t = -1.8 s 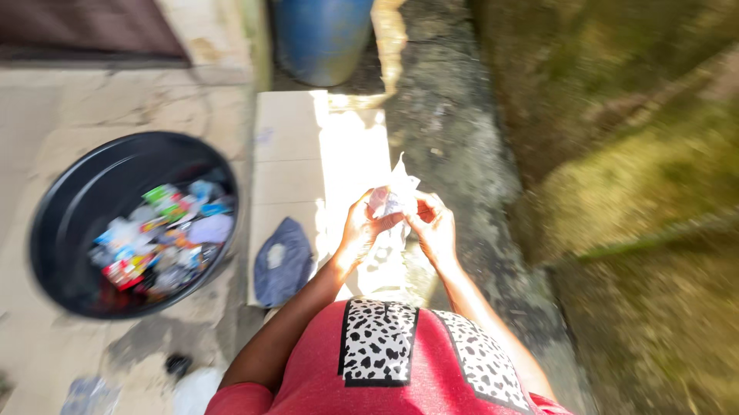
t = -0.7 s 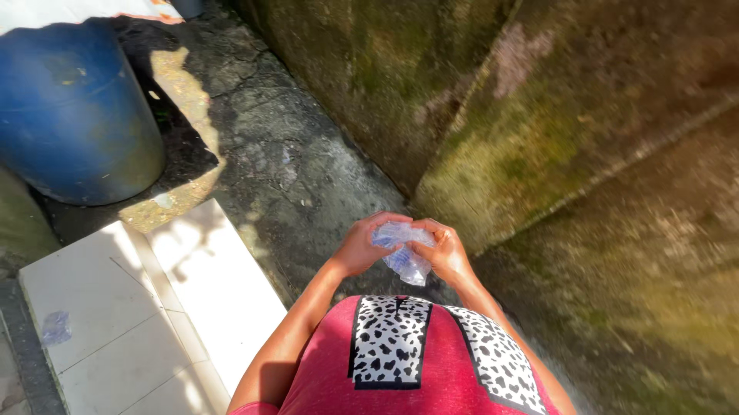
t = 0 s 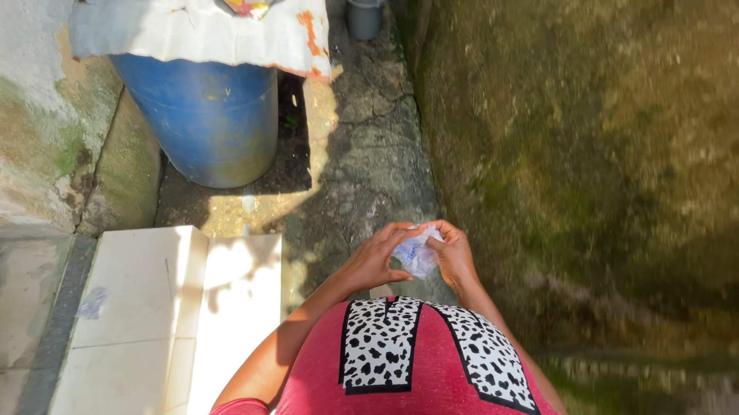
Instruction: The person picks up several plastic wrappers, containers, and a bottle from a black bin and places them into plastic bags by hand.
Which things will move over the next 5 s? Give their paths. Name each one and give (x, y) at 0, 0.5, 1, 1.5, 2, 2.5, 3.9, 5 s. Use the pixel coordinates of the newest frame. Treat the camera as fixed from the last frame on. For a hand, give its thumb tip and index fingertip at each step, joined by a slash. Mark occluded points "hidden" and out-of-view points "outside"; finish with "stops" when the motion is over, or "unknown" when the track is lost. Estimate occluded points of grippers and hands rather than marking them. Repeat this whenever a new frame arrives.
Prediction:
crumpled clear sachet with blue print: (417, 252) (404, 153) (351, 23) outside outside hidden outside hidden
clear plastic bag of wrappers: (247, 7) (247, 7) (247, 7) outside outside outside outside hidden
left hand: (410, 277)/(422, 228) (401, 164)/(402, 134) (352, 34)/(347, 6) outside outside outside (252, 59)/(268, 49) outside
right hand: (424, 241)/(422, 229) (420, 163)/(412, 145) (370, 24)/(367, 13) outside outside outside (301, 45)/(275, 47) (316, 303)/(300, 321)

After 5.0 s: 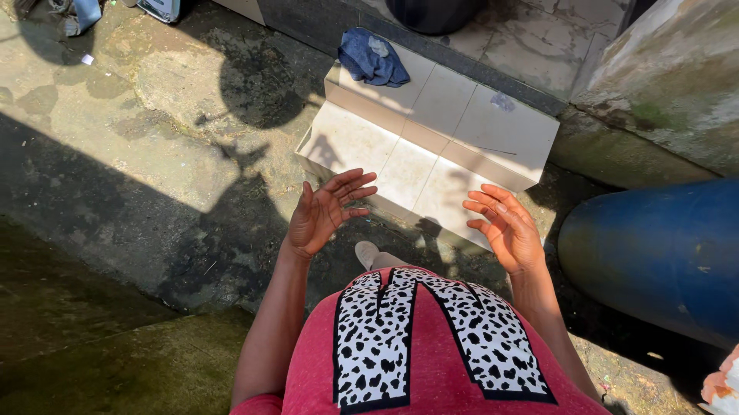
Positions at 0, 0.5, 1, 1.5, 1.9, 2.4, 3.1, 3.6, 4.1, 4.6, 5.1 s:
left hand: (304, 184)/(362, 172) (228, 43)/(287, 52) outside outside outside outside outside outside outside outside (291, 11)/(304, 16)
right hand: (498, 205)/(483, 188) (384, 68)/(378, 58) outside outside outside outside outside outside outside outside (210, 52)/(247, 82)

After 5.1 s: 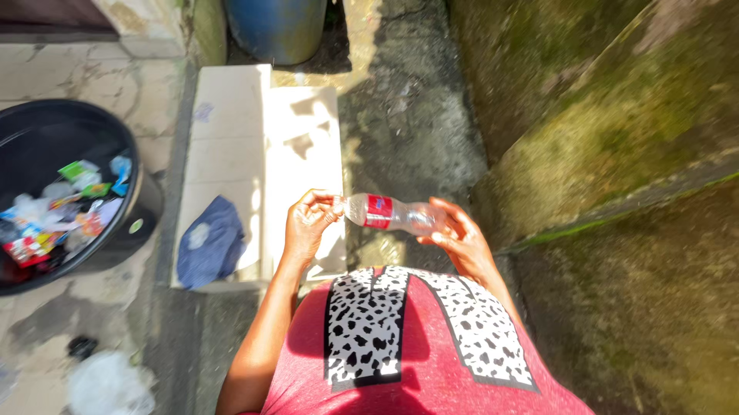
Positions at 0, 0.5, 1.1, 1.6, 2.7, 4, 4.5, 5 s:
clear plastic bottle with red cap and label: (390, 213) (456, 152) (440, 26) outside outside outside outside outside
left hand: (344, 208)/(341, 197) (412, 148)/(411, 133) (405, 24)/(404, 19) outside outside outside outside outside
right hand: (435, 235)/(434, 202) (491, 183)/(494, 165) (474, 61)/(476, 50) outside outside outside outside outside

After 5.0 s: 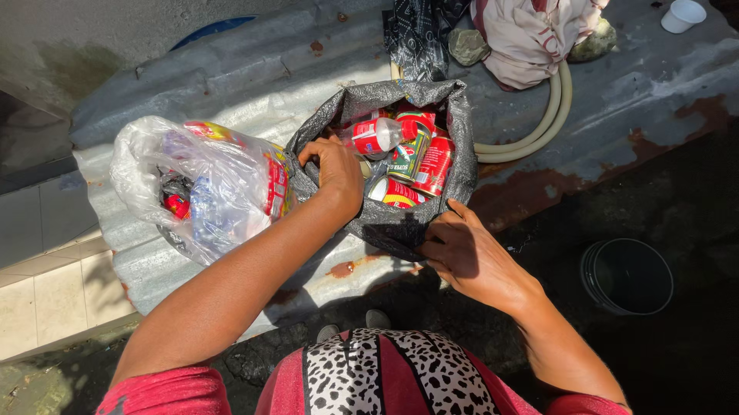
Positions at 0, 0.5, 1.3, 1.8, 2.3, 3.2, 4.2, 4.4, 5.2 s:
clear plastic bottle with red cap and label: (376, 136) (357, 138) (357, 138) hidden hidden hidden hidden hidden hidden
left hand: (339, 165)/(329, 133) (341, 254)/(348, 213) outside outside outside outside outside outside outside
right hand: (430, 268)/(425, 254) (442, 272)/(453, 237) outside outside outside outside outside outside outside

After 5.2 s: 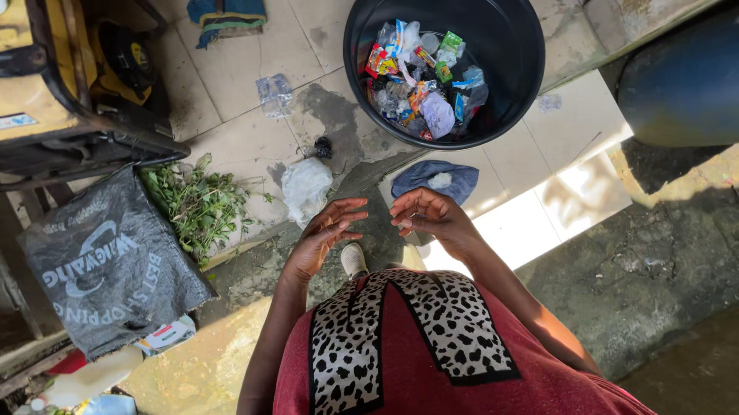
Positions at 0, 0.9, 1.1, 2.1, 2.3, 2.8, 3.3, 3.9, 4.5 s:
blue and white plastic wrapper: (403, 39) (403, 39) (403, 39) (388, 84) (386, 80) (380, 115) (416, 200) (543, 356) outside
left hand: (345, 221)/(359, 203) (331, 65)/(349, 76) (331, 56)/(346, 69) (369, 95)/(369, 96) (371, 87)/(378, 86) (366, 83)/(377, 101) (429, 185)/(435, 191) (534, 352)/(542, 351) outside
right hand: (406, 222)/(398, 207) (399, 91)/(407, 79) (370, 61)/(381, 48) (382, 80)/(386, 71) (384, 79)/(390, 64) (373, 117)/(377, 90) (426, 235)/(431, 191) (544, 407)/(568, 398) outside

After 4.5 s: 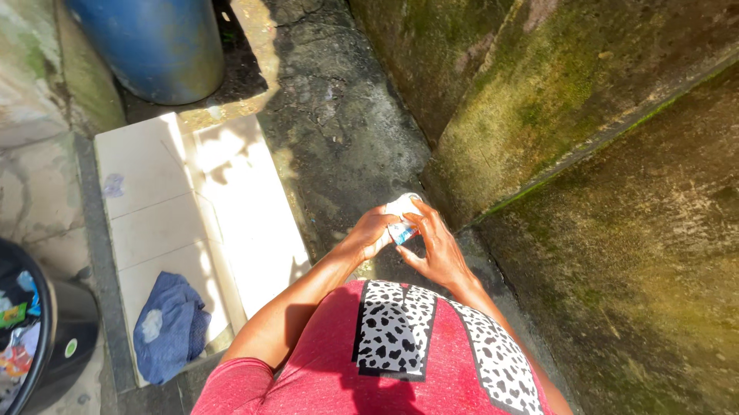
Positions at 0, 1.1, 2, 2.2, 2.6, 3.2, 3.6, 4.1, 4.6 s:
blue and white plastic wrapper: (402, 219) (361, 28) outside outside outside outside outside outside hidden
left hand: (401, 220)/(411, 209) (357, 32)/(361, 33) outside outside outside outside outside outside outside
right hand: (403, 249)/(408, 215) (370, 19)/(358, 4) outside outside outside outside outside outside outside

